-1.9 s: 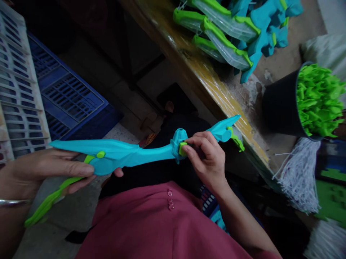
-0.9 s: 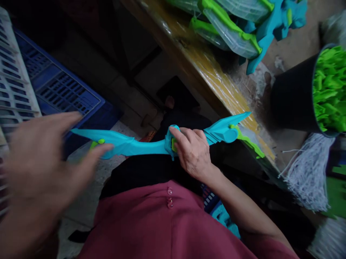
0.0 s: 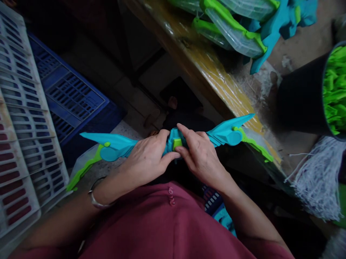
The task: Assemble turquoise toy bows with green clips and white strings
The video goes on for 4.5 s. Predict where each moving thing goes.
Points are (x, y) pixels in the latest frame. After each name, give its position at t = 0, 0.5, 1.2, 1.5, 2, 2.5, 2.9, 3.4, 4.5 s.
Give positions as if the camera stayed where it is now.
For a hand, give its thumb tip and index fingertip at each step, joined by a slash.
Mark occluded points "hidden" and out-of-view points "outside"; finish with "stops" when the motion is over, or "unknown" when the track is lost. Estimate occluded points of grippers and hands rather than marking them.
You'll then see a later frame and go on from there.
turquoise toy bow with green limbs: (173, 140) (173, 143) (177, 144) (177, 144) (175, 145) (176, 141) (176, 141) (176, 141) (179, 148)
green plastic clip: (177, 144) (177, 147) (183, 153) (180, 151) (179, 150) (178, 148) (179, 148) (179, 147) (180, 150)
left hand: (171, 150)/(169, 144) (169, 152)/(169, 145) (170, 152)/(172, 143) (170, 152)/(171, 143) (172, 154)/(170, 144) (173, 151)/(170, 144) (173, 150)/(171, 142) (175, 148)/(169, 144) (185, 155)/(176, 149)
right hand: (177, 146)/(175, 126) (178, 149)/(175, 143) (185, 149)/(185, 149) (182, 146)/(182, 148) (181, 144)/(179, 144) (181, 146)/(178, 143) (182, 156)/(177, 141) (182, 156)/(175, 143) (180, 146)/(182, 138)

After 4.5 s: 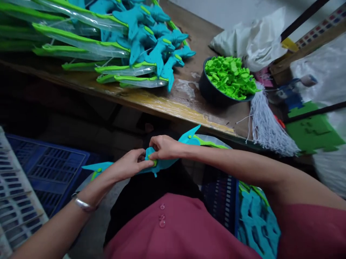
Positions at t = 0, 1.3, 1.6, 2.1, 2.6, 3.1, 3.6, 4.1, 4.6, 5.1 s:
turquoise toy bow with green limbs: (151, 160) (154, 164) (155, 157) (144, 151) (128, 143) (144, 140) (150, 145) (157, 151) (160, 147) (161, 151)
green plastic clip: hidden hidden hidden hidden (247, 71) (161, 141) (157, 147) (162, 154) (163, 149) (161, 151)
left hand: (156, 162)/(150, 162) (157, 161)/(152, 156) (153, 153)/(143, 143) unknown
right hand: (151, 158)/(151, 151) (149, 155)/(149, 151) (154, 141)/(154, 136) (252, 80)/(255, 81) (245, 72)/(243, 65) (166, 146)/(163, 140) (164, 149)/(156, 147) (163, 154)/(160, 145) (165, 155)/(166, 147) (242, 124)/(234, 121)

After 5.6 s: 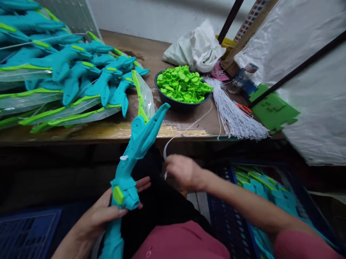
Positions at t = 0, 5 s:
turquoise toy bow with green limbs: (124, 193) (136, 226)
green plastic clip: (118, 195) (136, 237)
left hand: (128, 211)/(143, 184) outside

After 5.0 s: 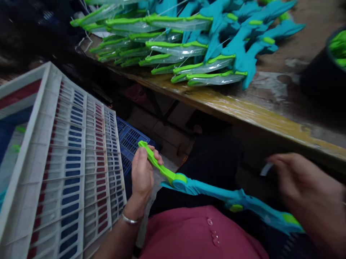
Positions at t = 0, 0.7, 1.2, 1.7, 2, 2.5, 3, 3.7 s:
turquoise toy bow with green limbs: (237, 199) (136, 184) (142, 176) (173, 196) (200, 213) (194, 202) (190, 196) (190, 192)
white string: hidden (141, 179) (133, 181) (256, 183) (248, 177) hidden (231, 169) (230, 167)
left hand: (143, 145)/(153, 150) (116, 175)/(151, 186) (125, 163)/(151, 177) unknown

